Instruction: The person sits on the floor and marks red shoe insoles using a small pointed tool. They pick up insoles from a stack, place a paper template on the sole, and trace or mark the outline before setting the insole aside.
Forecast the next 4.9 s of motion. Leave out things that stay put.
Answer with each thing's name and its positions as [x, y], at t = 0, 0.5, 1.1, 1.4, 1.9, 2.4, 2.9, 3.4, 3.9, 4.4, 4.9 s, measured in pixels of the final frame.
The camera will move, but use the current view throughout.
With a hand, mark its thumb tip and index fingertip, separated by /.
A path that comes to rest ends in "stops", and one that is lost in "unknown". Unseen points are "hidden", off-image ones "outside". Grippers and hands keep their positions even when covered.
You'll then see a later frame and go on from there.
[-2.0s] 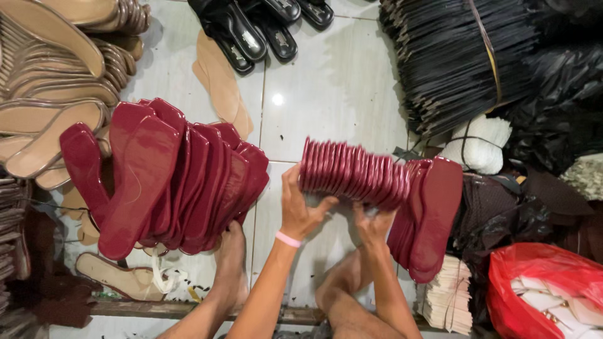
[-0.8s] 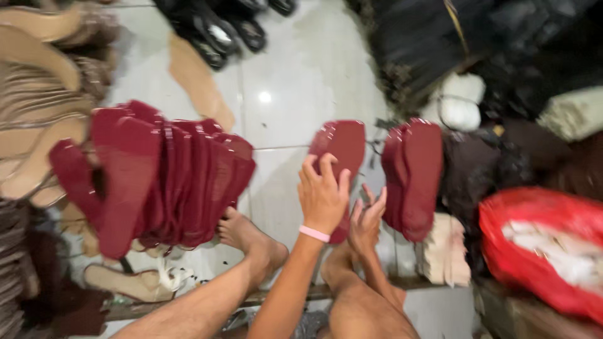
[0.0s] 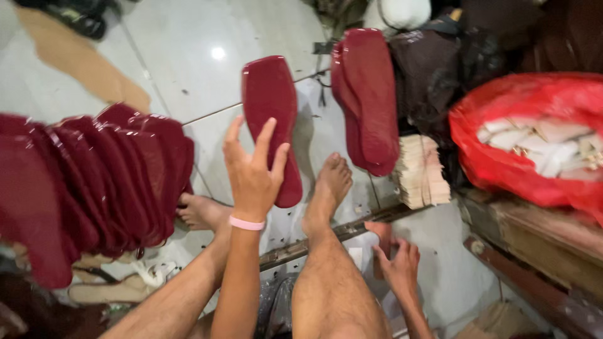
pink paper template: [379, 241] [366, 211] [261, 160] [262, 159] [266, 160] [263, 162] [261, 163] [265, 162] [260, 161] [262, 161] [255, 161]
thin pointed metal tool: hidden hidden hidden hidden hidden hidden hidden hidden [322, 151] [331, 158] [340, 164]
left hand: [286, 146]/[271, 120] [261, 173]/[247, 151] [235, 195]/[241, 153] [250, 220]/[238, 152] [257, 214]/[244, 150] [252, 214]/[244, 154] [253, 215]/[241, 154] [260, 195]/[249, 158] [262, 201]/[254, 140] [261, 198]/[256, 141] [263, 190]/[249, 140]
right hand: [375, 249]/[395, 240] [354, 218]/[349, 215] [274, 180]/[272, 146] [282, 182]/[269, 149] [284, 197]/[277, 153] [282, 221]/[276, 159] [283, 220]/[275, 161] [283, 216]/[282, 153] [309, 144]/[305, 133] [284, 151]/[275, 147] [331, 161]/[323, 159]

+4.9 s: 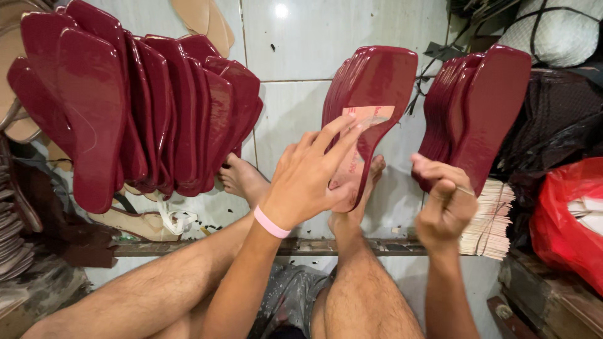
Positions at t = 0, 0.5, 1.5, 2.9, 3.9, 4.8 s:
pink paper template: [354, 153] [354, 151] [251, 129] [358, 153] stops
glossy red insole: [370, 126] [371, 129] [258, 117] [290, 118] stops
left hand: [350, 186]/[358, 127] [372, 171]/[351, 133] [260, 141]/[248, 123] [331, 209]/[344, 158] [339, 191]/[341, 162] [347, 184]/[365, 127]
right hand: [441, 176]/[427, 170] [372, 168]/[376, 149] [374, 162]/[374, 144] [349, 208]/[367, 150] [360, 189]/[379, 142] [384, 163]/[379, 156]

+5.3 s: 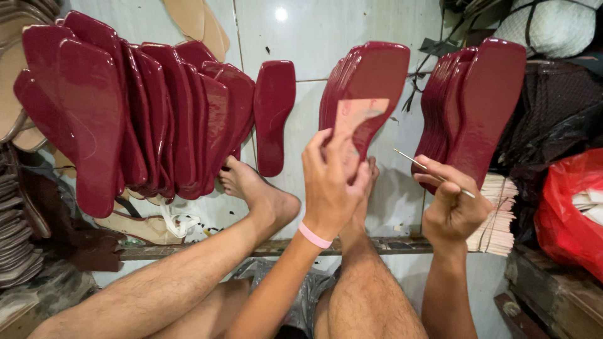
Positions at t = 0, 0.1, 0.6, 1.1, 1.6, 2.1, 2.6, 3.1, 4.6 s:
pink paper template: [348, 139] [333, 135] [243, 128] [342, 143] [348, 149] [346, 150] [345, 150] [347, 150] [320, 139]
glossy red insole: [366, 118] [347, 111] [235, 107] [247, 108] stops
glossy red insole: hidden hidden [360, 126] [360, 126] [360, 126] [360, 126] [360, 126] [360, 126] [331, 118]
left hand: [366, 164]/[343, 128] [354, 164]/[330, 133] [270, 154]/[245, 123] [342, 203]/[329, 138] [331, 209]/[341, 150] [330, 210]/[339, 154] [331, 210]/[341, 153] [329, 200]/[337, 162] [339, 168]/[321, 144]
right hand: [449, 182]/[438, 162] [449, 171]/[433, 158] [418, 159]/[401, 162] [352, 193]/[372, 142] [347, 207]/[361, 147] [346, 208]/[359, 151] [347, 206]/[358, 149] [433, 148]/[419, 142] [448, 187]/[434, 171]

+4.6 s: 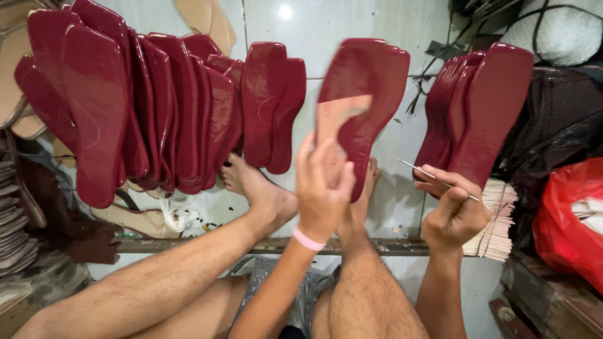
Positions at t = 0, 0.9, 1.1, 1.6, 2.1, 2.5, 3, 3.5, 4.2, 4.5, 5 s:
pink paper template: [331, 135] [278, 126] [282, 121] [361, 147] [351, 150] stops
thin pointed metal tool: [438, 180] [426, 176] [427, 175] hidden hidden hidden hidden hidden [418, 153] [418, 140] [424, 151]
glossy red insole: [344, 113] [254, 105] [260, 100] [269, 103] stops
left hand: [348, 165]/[331, 140] [288, 150]/[269, 130] [279, 143]/[269, 124] [357, 178]/[346, 145] [326, 197]/[338, 168] [333, 203]/[341, 168] [332, 202]/[339, 164] [332, 202]/[339, 162] [343, 176]/[344, 150] [340, 184]/[360, 126] [353, 176]/[360, 123]
right hand: [459, 188]/[445, 171] [447, 179]/[430, 170] [448, 180]/[431, 170] [379, 189]/[395, 159] [358, 189]/[366, 148] [359, 184]/[366, 147] [355, 187]/[364, 146] [354, 188]/[363, 146] [417, 151]/[416, 137] [422, 142]/[411, 139] [375, 163]/[370, 158]

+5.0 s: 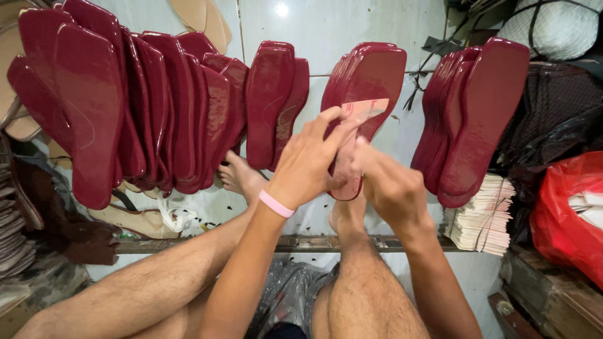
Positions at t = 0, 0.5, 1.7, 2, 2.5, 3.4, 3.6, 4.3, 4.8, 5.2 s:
pink paper template: [349, 146] [333, 132] [348, 149] [347, 153] [341, 146] stops
thin pointed metal tool: [419, 149] [426, 160] hidden hidden hidden hidden hidden [415, 152] [400, 136] [409, 148]
glossy red insole: [366, 121] [347, 114] [247, 117] stops
left hand: [349, 175]/[355, 121] [352, 157]/[332, 130] [341, 161]/[335, 125] [321, 210]/[327, 153] [327, 203]/[329, 155] [329, 192]/[332, 154] [329, 193]/[332, 154] [327, 182]/[340, 132] [328, 181]/[348, 121] [329, 184]/[344, 122]
right hand: [371, 162]/[365, 157] [442, 166]/[429, 157] [381, 169]/[388, 151] [344, 186]/[363, 142] [345, 179]/[356, 142] [345, 179]/[355, 142] [345, 180]/[354, 143] [441, 140]/[423, 143] [411, 137]/[403, 129] [369, 170]/[361, 160]

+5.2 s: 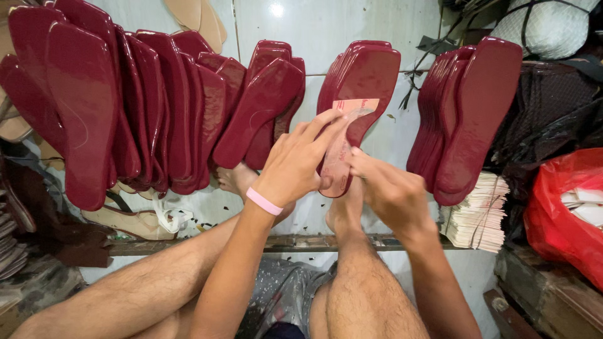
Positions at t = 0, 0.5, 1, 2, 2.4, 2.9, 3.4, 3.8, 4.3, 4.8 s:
pink paper template: [341, 144] [342, 135] [230, 120] [340, 142] [337, 142] [337, 142] [342, 143] [344, 141] [343, 139] [282, 123]
thin pointed metal tool: [408, 147] [419, 163] [431, 164] hidden hidden hidden hidden [389, 125] [422, 170] [419, 160]
glossy red insole: [359, 121] [361, 116] [258, 91] [288, 106] stops
glossy red insole: hidden hidden [355, 118] [355, 118] [355, 118] [355, 118] [355, 118] [355, 118] [355, 118] [287, 102]
left hand: [328, 183]/[343, 120] [348, 161]/[333, 130] [251, 140]/[225, 126] [324, 197]/[330, 145] [320, 197]/[329, 147] [320, 196]/[328, 148] [325, 180]/[336, 138] [326, 180]/[344, 124] [344, 175]/[339, 122] [303, 150]/[282, 128]
right hand: [368, 168]/[360, 159] [432, 168]/[423, 156] [446, 167]/[435, 158] [347, 186]/[354, 144] [345, 184]/[352, 143] [344, 184]/[349, 144] [423, 140]/[408, 135] [394, 127]/[390, 120] [411, 165]/[403, 153] [435, 162]/[422, 153]

